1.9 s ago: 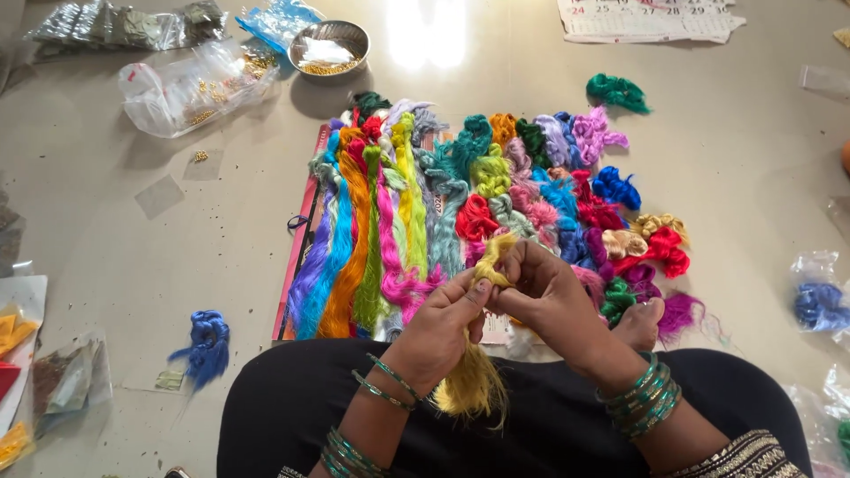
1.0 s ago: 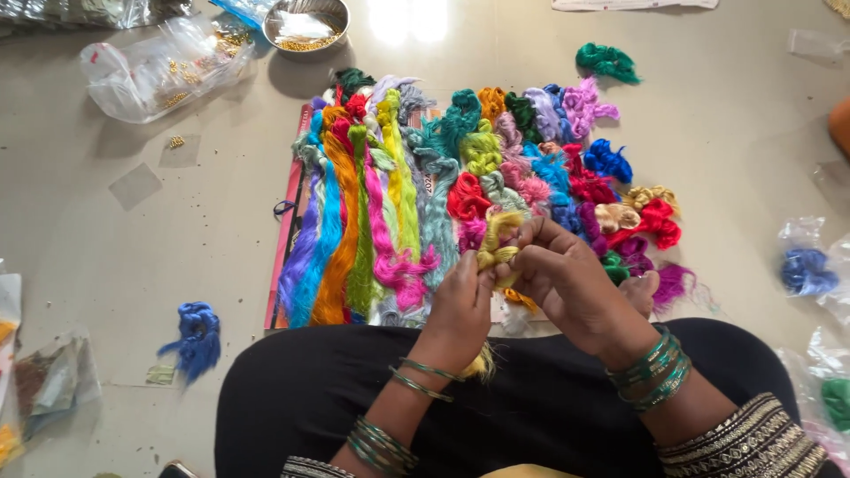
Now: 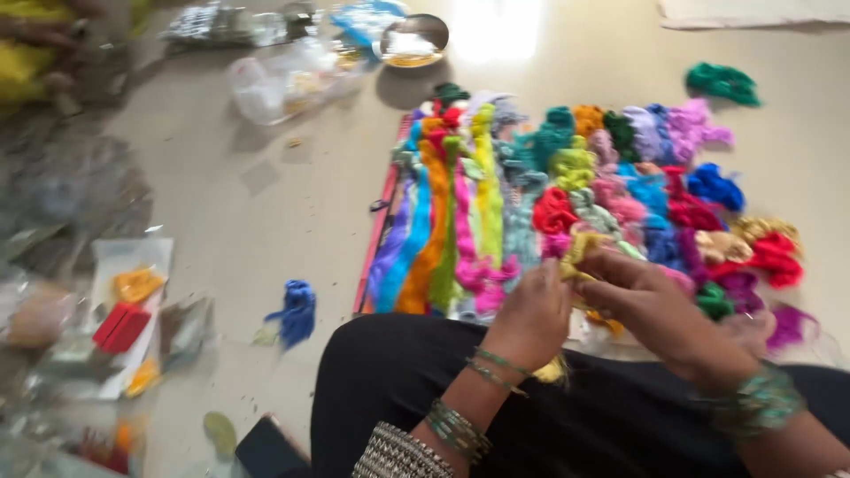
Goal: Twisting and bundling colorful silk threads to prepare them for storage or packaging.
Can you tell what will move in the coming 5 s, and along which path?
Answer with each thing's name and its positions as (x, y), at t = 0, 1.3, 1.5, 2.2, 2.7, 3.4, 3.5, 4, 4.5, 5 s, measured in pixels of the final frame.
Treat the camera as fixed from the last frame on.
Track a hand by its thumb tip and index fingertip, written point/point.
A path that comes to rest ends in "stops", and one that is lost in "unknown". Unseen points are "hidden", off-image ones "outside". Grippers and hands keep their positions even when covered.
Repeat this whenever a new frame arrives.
golden yellow silk thread skein: (572, 272) (562, 289) (571, 282) (565, 302) (563, 298) (559, 283) (566, 285) (563, 283) (558, 277) (572, 266)
left hand: (566, 285)/(558, 278) (558, 265)/(556, 243) (567, 270)/(562, 249) (564, 270)/(567, 285) (566, 266)/(569, 270) (557, 253)/(565, 258) (559, 263)/(553, 264) (549, 251)/(570, 256) (544, 251)/(563, 262) (561, 266)/(578, 267)
right hand: (584, 281)/(565, 279) (578, 274)/(560, 272) (578, 280)/(558, 271) (584, 269)/(572, 258) (588, 265)/(576, 254) (588, 265)/(571, 267) (589, 265)/(568, 267) (599, 259)/(578, 258) (608, 250)/(590, 243) (613, 255)/(604, 250)

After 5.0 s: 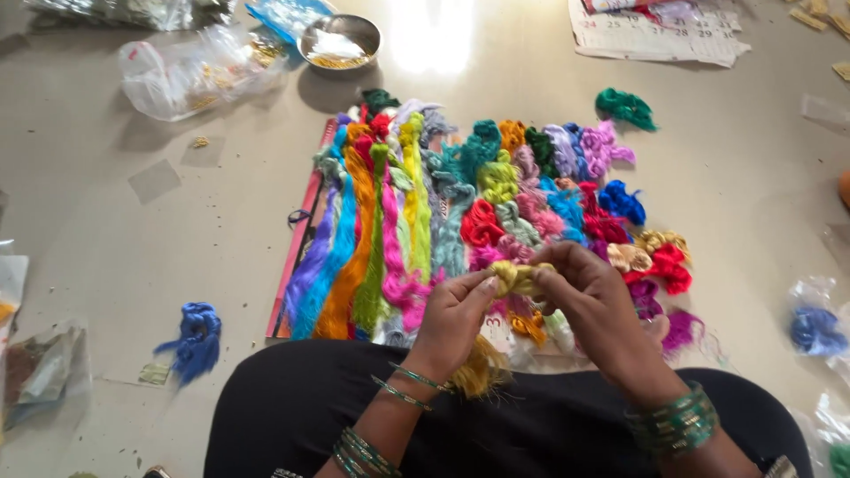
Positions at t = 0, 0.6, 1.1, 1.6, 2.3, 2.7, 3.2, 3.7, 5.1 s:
golden yellow silk thread skein: (505, 283) (505, 281) (512, 272) (522, 254) (520, 259) (540, 293) (532, 288) (594, 307) (504, 278)
left hand: (494, 283)/(510, 283) (498, 292)/(500, 277) (504, 287)/(504, 272) (505, 272)/(500, 264) (489, 275)/(489, 270) (532, 316)/(516, 253) (518, 293)/(507, 283) (526, 319)/(519, 312) (474, 295)/(471, 297)
right hand: (542, 272)/(533, 266) (552, 272)/(531, 276) (545, 268)/(532, 271) (554, 225)/(540, 235) (550, 247)/(546, 242) (576, 270)/(566, 259) (561, 306)/(561, 277) (651, 340)/(655, 312) (507, 296)/(510, 272)

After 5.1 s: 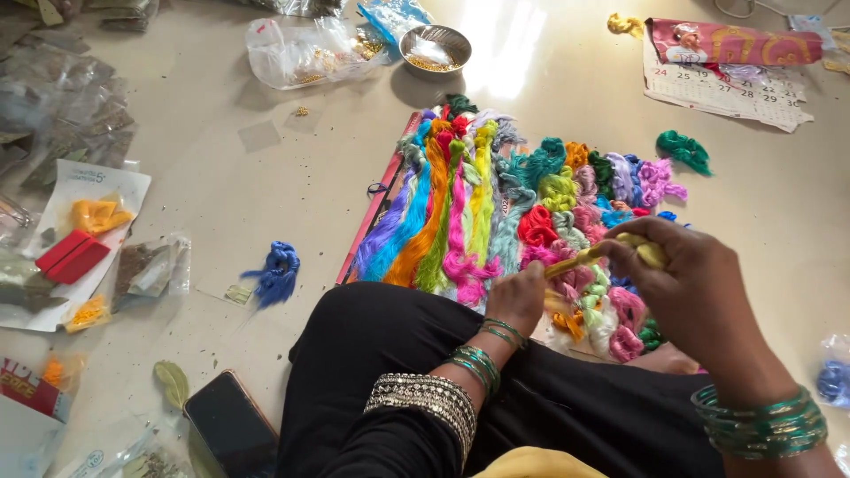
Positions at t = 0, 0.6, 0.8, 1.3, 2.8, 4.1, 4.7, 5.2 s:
golden yellow silk thread skein: (584, 256) (654, 255) (647, 266) (602, 243) (629, 259) (628, 293) (623, 235) (615, 223)
left hand: (538, 277)/(535, 279) (539, 329)/(546, 289) (558, 307)/(565, 261) (587, 273)/(593, 280) (562, 278)/(574, 240) (571, 295)/(568, 292) (574, 283)/(566, 275) (523, 278)/(521, 277)
right hand: (610, 253)/(612, 236) (689, 216)/(680, 213) (655, 235)/(655, 235) (630, 217)/(620, 212) (645, 241)/(650, 238) (664, 305)/(656, 318) (666, 212)/(649, 228) (666, 197)/(649, 204)

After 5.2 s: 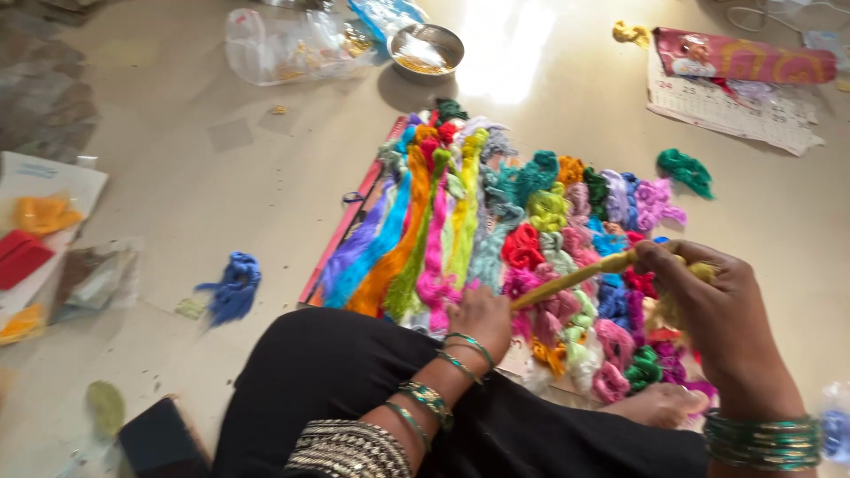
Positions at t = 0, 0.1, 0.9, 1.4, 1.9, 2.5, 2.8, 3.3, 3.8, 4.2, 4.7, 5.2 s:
golden yellow silk thread skein: (600, 267) (593, 271) (606, 274) (598, 287) (671, 288) (583, 292) (651, 281) (686, 304) (686, 299) (618, 266) (607, 273) (614, 286)
left hand: (502, 315)/(501, 313) (494, 312)/(491, 310) (515, 318)/(528, 278) (561, 310)/(567, 303) (555, 328)/(545, 310) (582, 309)/(592, 287) (593, 318)/(591, 336) (565, 326)/(557, 353) (551, 313)/(548, 338) (547, 343)/(553, 306) (580, 310)/(574, 301) (544, 332)/(534, 333)
right hand: (655, 251)/(637, 255) (646, 254)/(632, 258) (637, 248)/(623, 259) (636, 275)/(626, 273) (748, 272)/(730, 264) (608, 292)/(598, 281) (716, 258)/(696, 252) (777, 292)/(755, 289) (789, 287)/(764, 281) (643, 245)/(637, 240) (631, 244)/(630, 238) (649, 264)/(652, 255)

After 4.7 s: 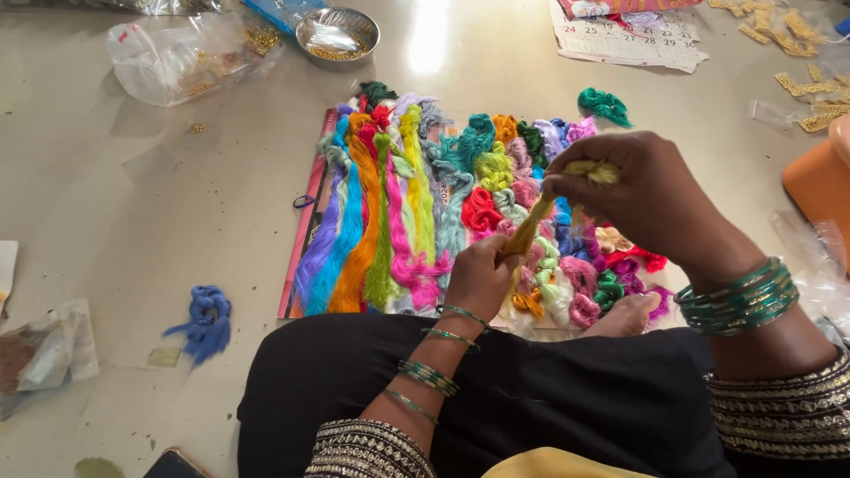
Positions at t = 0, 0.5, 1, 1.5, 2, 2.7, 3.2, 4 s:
golden yellow silk thread skein: (537, 215) (545, 226) (598, 262) (556, 252) (556, 276) (624, 309) (608, 280) (648, 300)
left hand: (521, 255)/(514, 249) (495, 284)/(486, 287) (504, 277)/(510, 262) (551, 265)/(546, 261) (510, 306)/(509, 305) (527, 302)/(533, 267) (577, 299)/(575, 292) (515, 290)/(524, 285)
right hand: (550, 183)/(549, 178) (569, 198)/(570, 189) (607, 224)/(606, 212) (560, 229)/(565, 218) (574, 263)/(574, 248) (629, 290)/(640, 278) (622, 275)/(641, 260) (665, 274)/(683, 273)

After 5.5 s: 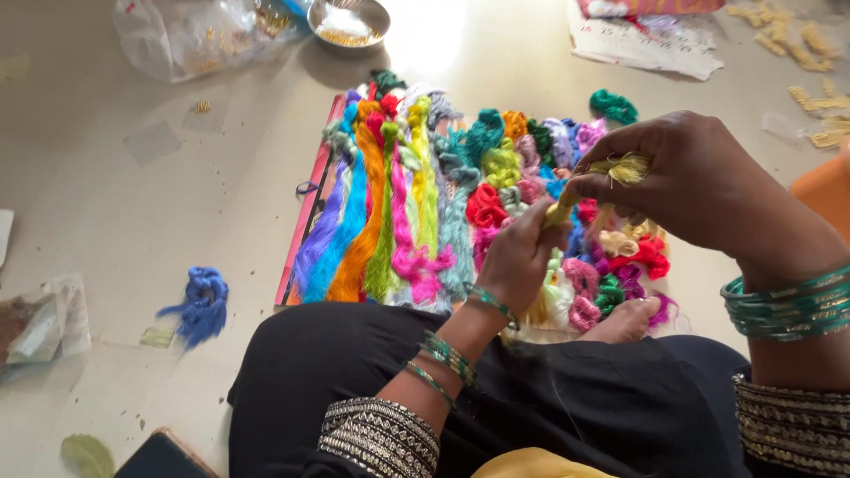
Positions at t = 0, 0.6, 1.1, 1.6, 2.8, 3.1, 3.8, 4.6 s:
golden yellow silk thread skein: (558, 212) (610, 197) (619, 193) (628, 208) (590, 217) (592, 232) (630, 245) (606, 240)
left hand: (566, 228)/(561, 218) (545, 264)/(540, 259) (539, 272)/(534, 268) (528, 277)/(529, 273) (562, 250)/(552, 242) (547, 276)/(549, 271) (499, 316)/(499, 310) (545, 277)/(540, 273)
right hand: (577, 187)/(582, 175) (641, 166)/(653, 153) (659, 151)/(671, 144) (687, 148)/(692, 142) (620, 196)/(623, 179) (624, 210)/(633, 195) (677, 203)/(678, 191) (651, 217)/(648, 210)

